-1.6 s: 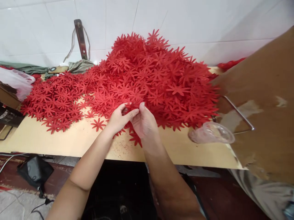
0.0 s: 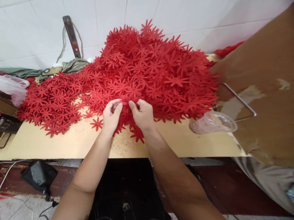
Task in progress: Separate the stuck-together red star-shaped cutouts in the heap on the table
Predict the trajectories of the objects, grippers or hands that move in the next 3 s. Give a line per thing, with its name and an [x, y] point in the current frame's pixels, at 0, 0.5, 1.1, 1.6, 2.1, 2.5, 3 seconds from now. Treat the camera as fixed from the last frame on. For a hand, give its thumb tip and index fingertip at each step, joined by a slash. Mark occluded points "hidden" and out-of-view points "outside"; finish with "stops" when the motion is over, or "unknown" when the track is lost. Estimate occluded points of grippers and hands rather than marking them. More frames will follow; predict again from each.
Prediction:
stack of red star-shaped cutouts: [125, 103] [123, 106] [123, 105] [122, 107] [118, 108] [107, 107] [109, 101]
left hand: [122, 103]/[120, 101] [122, 103]/[119, 106] [117, 101]/[114, 102] [122, 103]/[118, 104] [105, 97]/[101, 96] [87, 100]/[87, 106] [95, 100]/[94, 101]
right hand: [127, 100]/[132, 109] [124, 106]/[123, 107] [130, 100]/[134, 110] [124, 105]/[130, 114] [122, 108]/[139, 83] [112, 114]/[119, 97] [126, 100]/[123, 96]

